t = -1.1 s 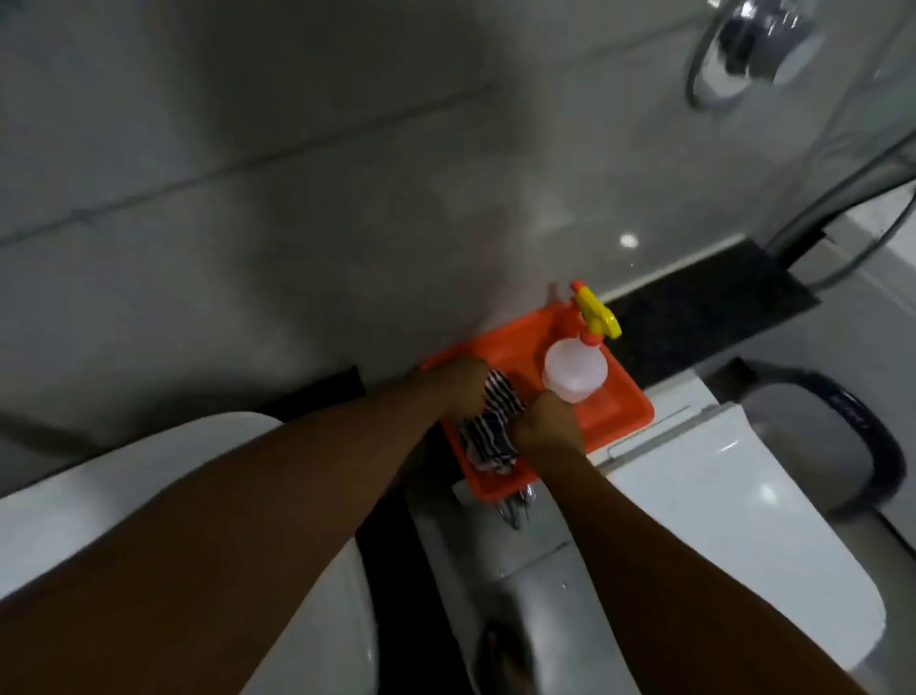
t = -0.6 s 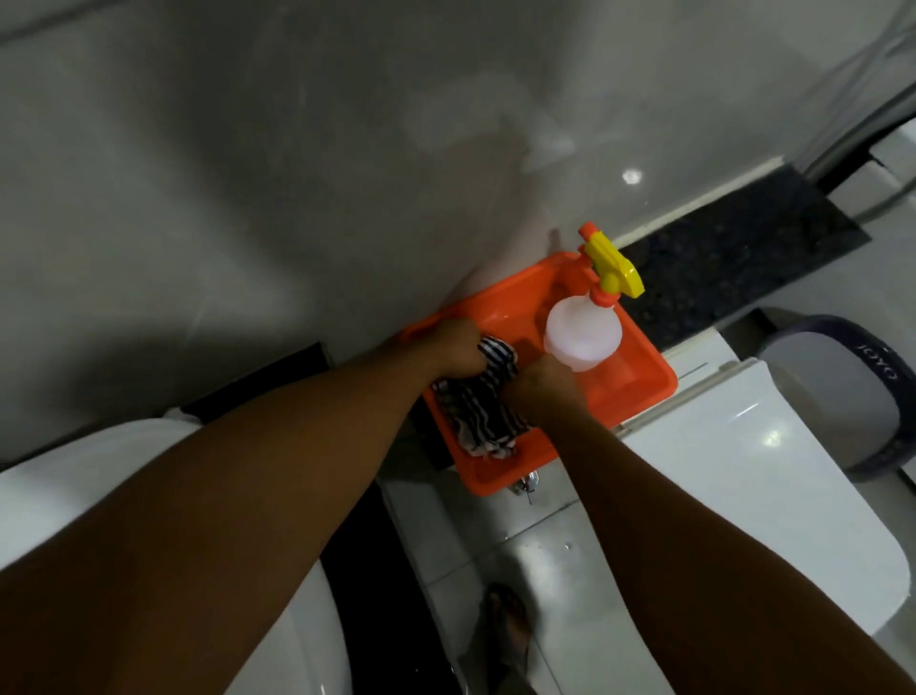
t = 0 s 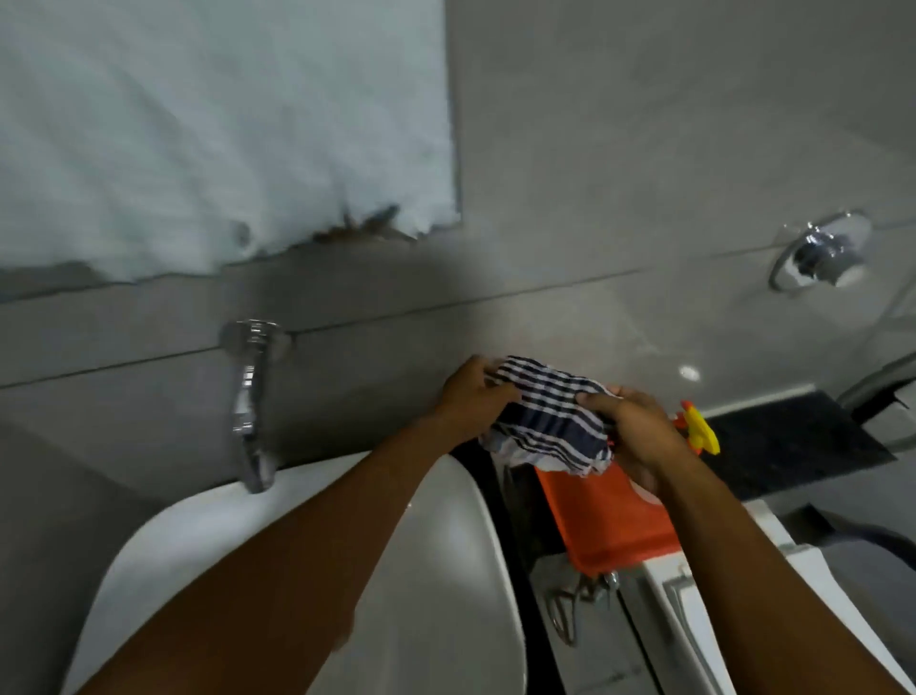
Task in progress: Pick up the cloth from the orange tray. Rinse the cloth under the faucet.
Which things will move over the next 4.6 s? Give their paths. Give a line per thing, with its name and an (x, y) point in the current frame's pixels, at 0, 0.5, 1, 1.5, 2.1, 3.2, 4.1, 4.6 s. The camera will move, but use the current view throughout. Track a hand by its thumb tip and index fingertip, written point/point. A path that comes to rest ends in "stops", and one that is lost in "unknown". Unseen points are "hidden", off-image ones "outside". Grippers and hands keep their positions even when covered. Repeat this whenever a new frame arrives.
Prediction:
dark blue and white checkered cloth: (548, 416) (271, 414) (206, 353) (266, 341) (275, 356) (236, 485) (276, 404) (250, 353)
left hand: (518, 391)/(507, 374) (232, 418)/(235, 377) (176, 353)/(179, 358) (257, 336)/(265, 355) (276, 347)/(270, 354) (220, 475)/(275, 441) (319, 442)/(229, 395) (239, 349)/(272, 349)
right hand: (577, 402)/(573, 403) (300, 451)/(296, 371) (218, 334)/(248, 329) (350, 312)/(354, 266) (361, 314)/(366, 254) stops

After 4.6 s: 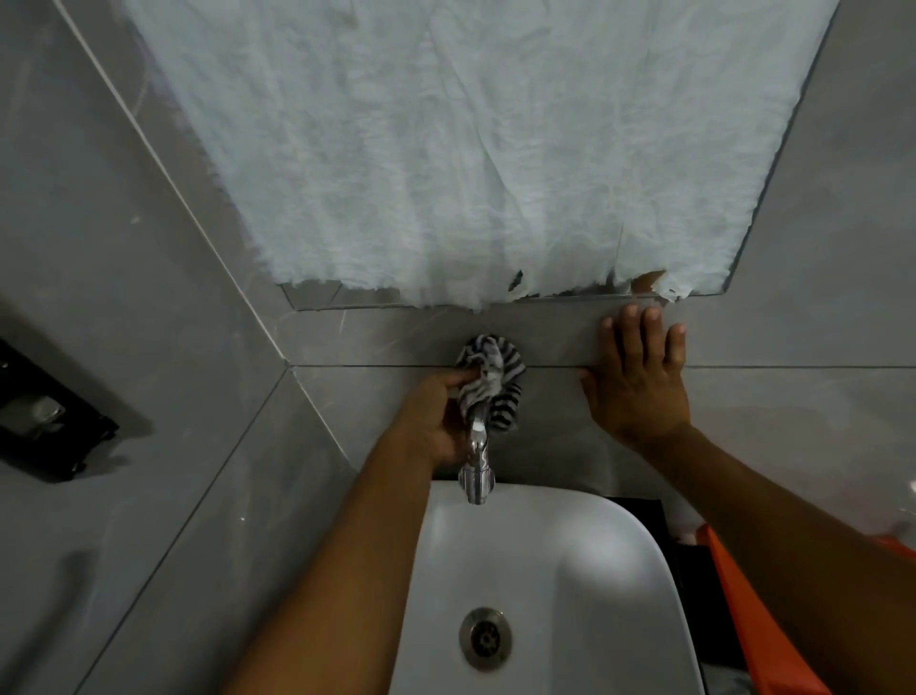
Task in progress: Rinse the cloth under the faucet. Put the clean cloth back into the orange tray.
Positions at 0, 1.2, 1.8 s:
dark blue and white checkered cloth: (491, 380) (471, 509) (802, 610)
left hand: (486, 376)/(506, 380) (419, 478)/(456, 480) (780, 578)/(754, 536)
right hand: (582, 367)/(612, 312) (499, 514)/(491, 502) (832, 646)/(818, 626)

